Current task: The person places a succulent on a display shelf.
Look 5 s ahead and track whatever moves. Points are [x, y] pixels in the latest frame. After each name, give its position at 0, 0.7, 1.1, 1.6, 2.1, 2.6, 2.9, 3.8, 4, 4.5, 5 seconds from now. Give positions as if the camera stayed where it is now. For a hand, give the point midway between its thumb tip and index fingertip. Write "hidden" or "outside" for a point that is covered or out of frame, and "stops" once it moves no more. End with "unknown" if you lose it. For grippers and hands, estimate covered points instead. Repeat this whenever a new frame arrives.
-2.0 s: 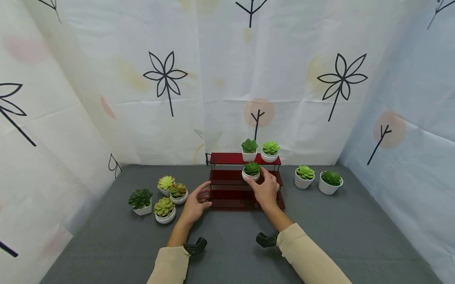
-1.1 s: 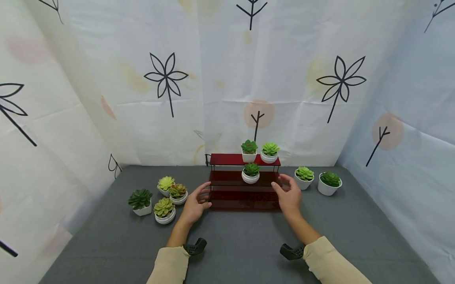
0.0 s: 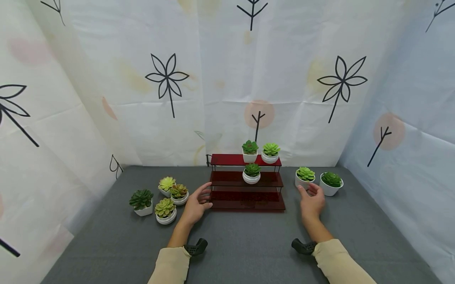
light green succulent in tapered white pot: [305, 177] [305, 177] [305, 178] [302, 177] [302, 177] [302, 178] [301, 180] [295, 175] [293, 175] [284, 173] [280, 174]
right hand: [306, 186] [309, 182] [308, 179] [306, 179] [304, 176] [304, 178] [304, 180] [296, 175] [294, 174] [286, 173] [281, 173]

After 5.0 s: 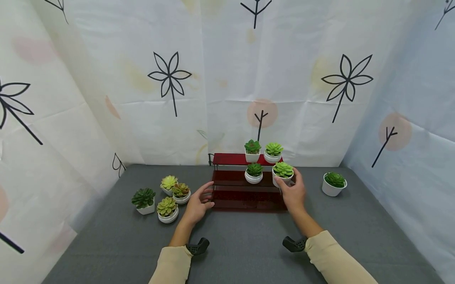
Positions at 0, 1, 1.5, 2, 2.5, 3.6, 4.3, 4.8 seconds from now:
right hand: [284, 173] [280, 172] [279, 172] [287, 177] [302, 183] [329, 184] [341, 186] [339, 184]

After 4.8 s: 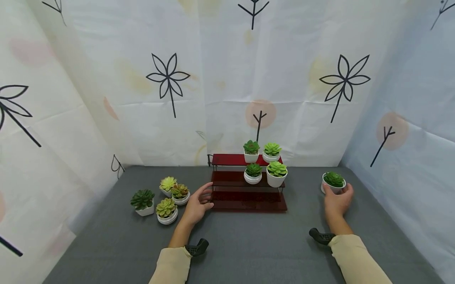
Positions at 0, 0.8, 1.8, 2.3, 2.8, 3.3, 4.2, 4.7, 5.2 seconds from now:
dark green succulent in tapered white pot: [333, 183] [332, 183] [324, 189] [315, 197] [308, 200] [298, 202] [284, 200] [280, 198] [279, 198]
right hand: [338, 184] [337, 182] [330, 188] [320, 194] [312, 196] [302, 198] [286, 198] [282, 196] [281, 196]

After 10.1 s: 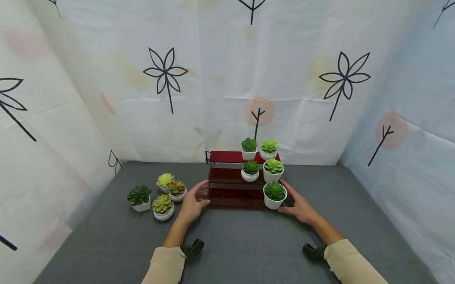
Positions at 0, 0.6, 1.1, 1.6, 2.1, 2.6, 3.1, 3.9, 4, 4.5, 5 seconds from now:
left hand: [207, 192] [202, 200] [185, 203] [165, 200] [159, 201] [160, 204] [160, 206] [161, 206] [161, 206] [161, 208] [162, 210]

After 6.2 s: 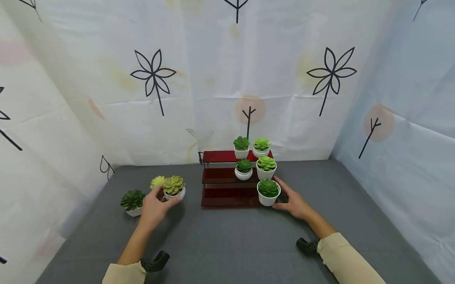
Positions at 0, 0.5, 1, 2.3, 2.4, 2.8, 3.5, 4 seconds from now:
yellow-green succulent in round ribbed white pot: [174, 189] [186, 175] [196, 160] [215, 150] stops
left hand: [172, 190] [185, 176] [194, 162] [214, 151] [214, 151] [214, 150] [207, 153] [208, 159]

